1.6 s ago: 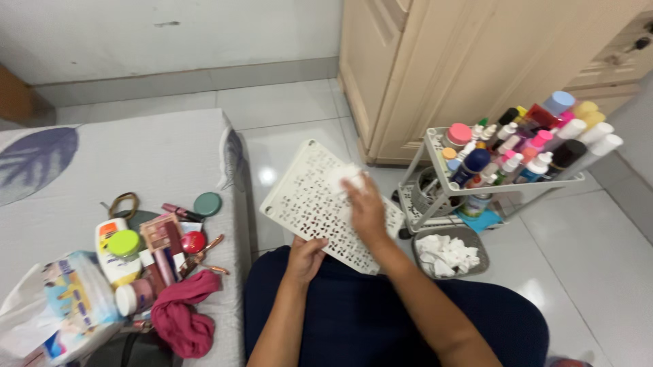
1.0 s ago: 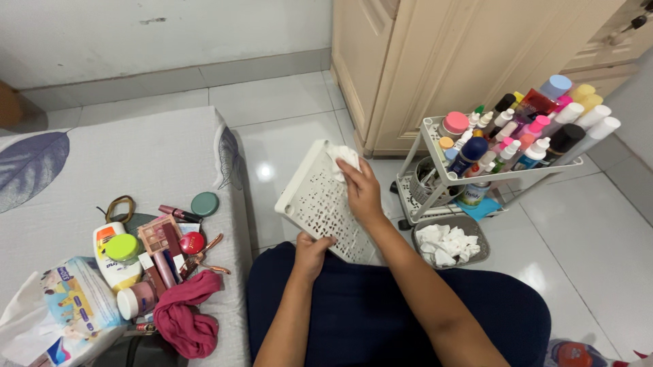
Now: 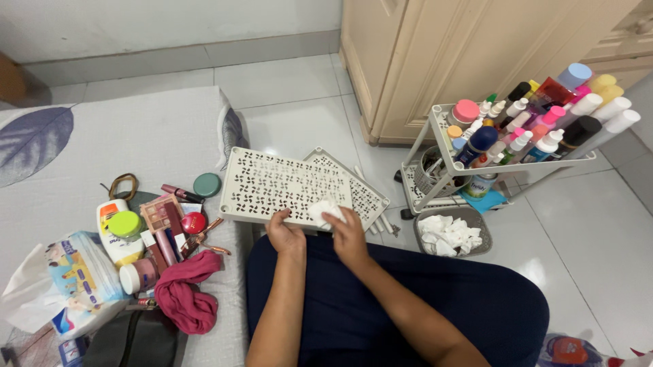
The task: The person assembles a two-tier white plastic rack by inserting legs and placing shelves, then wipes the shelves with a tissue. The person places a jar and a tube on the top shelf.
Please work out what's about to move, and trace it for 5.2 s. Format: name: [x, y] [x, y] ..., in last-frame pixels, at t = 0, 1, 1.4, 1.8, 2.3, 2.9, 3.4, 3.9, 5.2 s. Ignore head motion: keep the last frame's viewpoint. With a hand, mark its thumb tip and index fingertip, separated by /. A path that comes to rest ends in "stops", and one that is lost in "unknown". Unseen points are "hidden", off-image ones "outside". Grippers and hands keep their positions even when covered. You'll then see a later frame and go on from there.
white perforated shelf tray: [287, 189] [293, 184] [279, 182] [282, 172] [342, 175] [333, 165] [298, 141] [299, 151] [292, 160]
crumpled white tissue: [325, 212] [405, 240] stops
left hand: [286, 211]/[281, 202] [266, 198]/[271, 186] [263, 195]/[265, 185] [288, 191]/[282, 188] [346, 204]/[356, 194] [352, 201]/[362, 191] [316, 179]/[320, 172] [314, 182]/[316, 170] [305, 182]/[300, 171]
right hand: [336, 225]/[326, 214] [380, 218]/[386, 213] [392, 207]/[398, 210] [396, 205]/[403, 201] [399, 183]/[386, 186] [380, 189]/[379, 185] [385, 200]/[389, 204] [363, 225]/[374, 215] [346, 233]/[353, 225]

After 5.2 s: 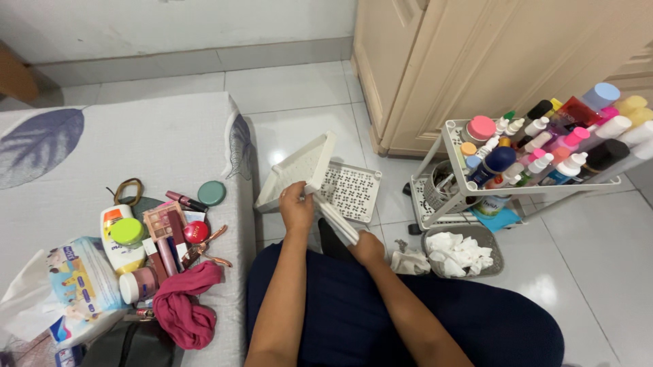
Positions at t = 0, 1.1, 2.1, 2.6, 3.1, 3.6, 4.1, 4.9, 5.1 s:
white perforated shelf tray: [297, 173] [297, 171] [298, 139] stops
white perforated shelf tray: [348, 191] [348, 191] [348, 191] [347, 196] [352, 209] [350, 200] stops
white plastic rack leg: hidden hidden hidden hidden hidden [297, 165] [290, 167] [305, 155] [315, 161]
left hand: [309, 195]/[304, 184] [314, 193]/[310, 181] [326, 159]/[318, 161] [322, 165]/[319, 157] [314, 196]/[317, 184] [315, 189]/[312, 183] [312, 182]/[310, 176] [316, 177]/[314, 173] [316, 178]/[316, 173]
right hand: [350, 248]/[357, 239] [375, 225]/[377, 225] [371, 217]/[375, 211] [368, 211]/[372, 210] [374, 211]/[377, 213] [380, 226]/[384, 216] [373, 236]/[380, 229] [366, 227]/[375, 219] [364, 224]/[372, 221]

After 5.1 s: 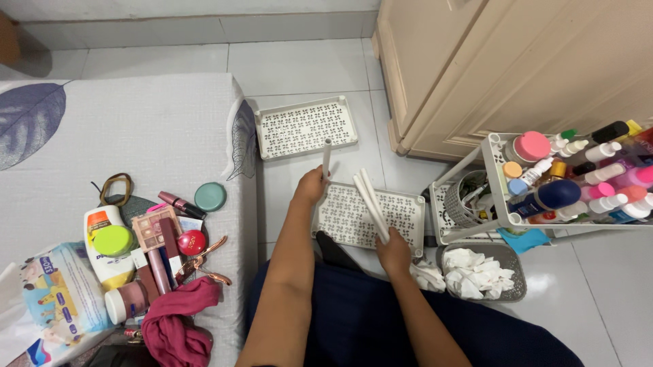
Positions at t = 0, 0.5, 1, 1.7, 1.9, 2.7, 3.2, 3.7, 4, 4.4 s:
white perforated shelf tray: [368, 218] [368, 218] [368, 218] [368, 218] [368, 218] [352, 200] [345, 209] stops
white plastic rack leg: [326, 162] [313, 163] [301, 153] [305, 170] stops
white plastic rack leg: hidden hidden hidden hidden hidden [427, 213] [425, 185] [426, 186] [422, 183] [421, 182]
white plastic rack leg: hidden hidden hidden hidden hidden [456, 184] [453, 156] [458, 159] [442, 156] [438, 159]
left hand: [326, 179]/[326, 174] [314, 181]/[310, 173] [305, 173]/[299, 166] [348, 207]/[360, 193] [350, 213]/[344, 204] [361, 227]/[362, 226] [365, 254]/[374, 223] [373, 259]/[381, 226] stops
right hand: [376, 237]/[385, 234] [376, 225]/[385, 218] [369, 228]/[382, 218] [379, 238]/[369, 242] [380, 246]/[377, 238] [417, 215]/[421, 210] [416, 188]/[422, 187] [419, 187]/[425, 186] [413, 189]/[420, 188] [410, 187]/[416, 188]

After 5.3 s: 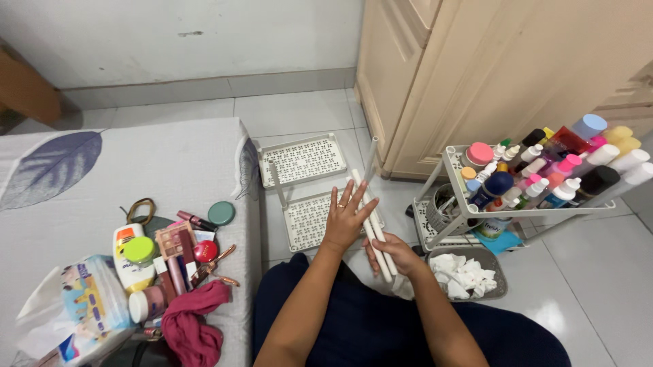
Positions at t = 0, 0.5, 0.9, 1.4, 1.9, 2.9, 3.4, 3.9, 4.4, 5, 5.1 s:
white plastic rack leg: [375, 224] [396, 245] [416, 221] [410, 211] [389, 201] stops
white plastic rack leg: [377, 250] [382, 238] [329, 201] [317, 198] [315, 201] [270, 218] [275, 217] [299, 228] [289, 215] stops
left hand: [365, 214]/[377, 198] [368, 244]/[369, 234] [346, 218]/[339, 214] [338, 211]/[331, 209] [337, 212]/[330, 211] [291, 231]/[287, 226] [292, 235]/[287, 228] [299, 241]/[298, 234] [296, 227]/[293, 221] stops
right hand: [376, 237]/[366, 244] [374, 247]/[375, 235] [407, 219]/[416, 216] [401, 210]/[410, 208] [380, 205]/[390, 199] [384, 208]/[391, 204] [384, 207]/[390, 204] [384, 210]/[391, 207] [378, 207]/[381, 209] [378, 201]/[380, 216] [377, 200]/[380, 216]

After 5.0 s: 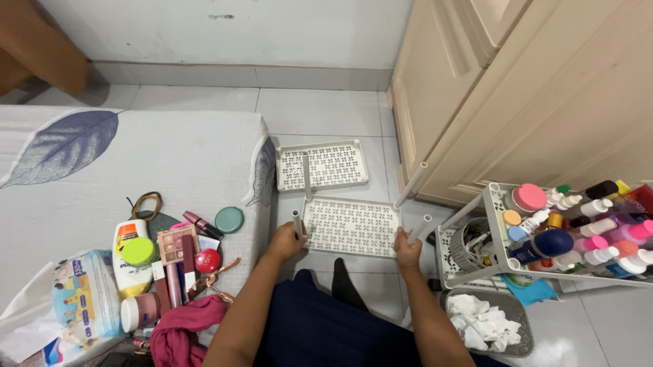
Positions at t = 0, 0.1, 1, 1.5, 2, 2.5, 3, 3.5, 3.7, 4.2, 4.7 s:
white perforated shelf tray: [322, 165] [322, 165] [322, 165] [327, 161] [375, 167] [364, 234] [346, 253] [393, 176] [397, 147] [391, 133] [385, 142]
left hand: [306, 240]/[303, 233] [306, 240]/[303, 233] [315, 227]/[307, 202] [317, 226]/[313, 206] [292, 218]/[289, 198] [389, 283]/[361, 250] [326, 273]/[319, 246] [301, 169]/[290, 142] [311, 138]/[303, 115] [319, 110]/[311, 86] [311, 121]/[305, 96]
right hand: [400, 225]/[400, 243] [399, 224]/[400, 243] [341, 196]/[342, 185] [334, 175]/[338, 175] [397, 190]/[389, 183] [410, 285]/[412, 290] [414, 314]/[438, 303] [468, 197]/[487, 183] [463, 165]/[483, 149] [445, 152]/[463, 140] [439, 163]/[458, 150]

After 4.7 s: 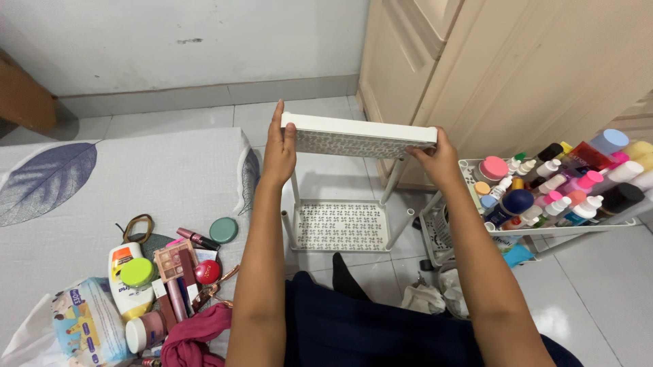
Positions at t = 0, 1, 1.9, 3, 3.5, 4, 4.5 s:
white perforated shelf tray: [359, 136] [356, 144] [346, 176] [349, 183] [348, 174] [350, 167] [306, 182]
crumpled white tissue: [422, 299] [422, 299] [422, 299] [422, 299] [422, 299] [422, 299] [411, 306]
left hand: [291, 122]/[282, 101] [285, 133]/[281, 112] [281, 188]/[274, 164] [273, 200]/[265, 187] [326, 201]/[333, 206] [329, 192]/[327, 186] [285, 217]/[283, 203]
right hand: [409, 148]/[424, 135] [408, 158]/[419, 146] [409, 193]/[410, 184] [422, 209]/[420, 188] [423, 217]/[414, 206] [424, 221]/[415, 223] [413, 284]/[412, 284]

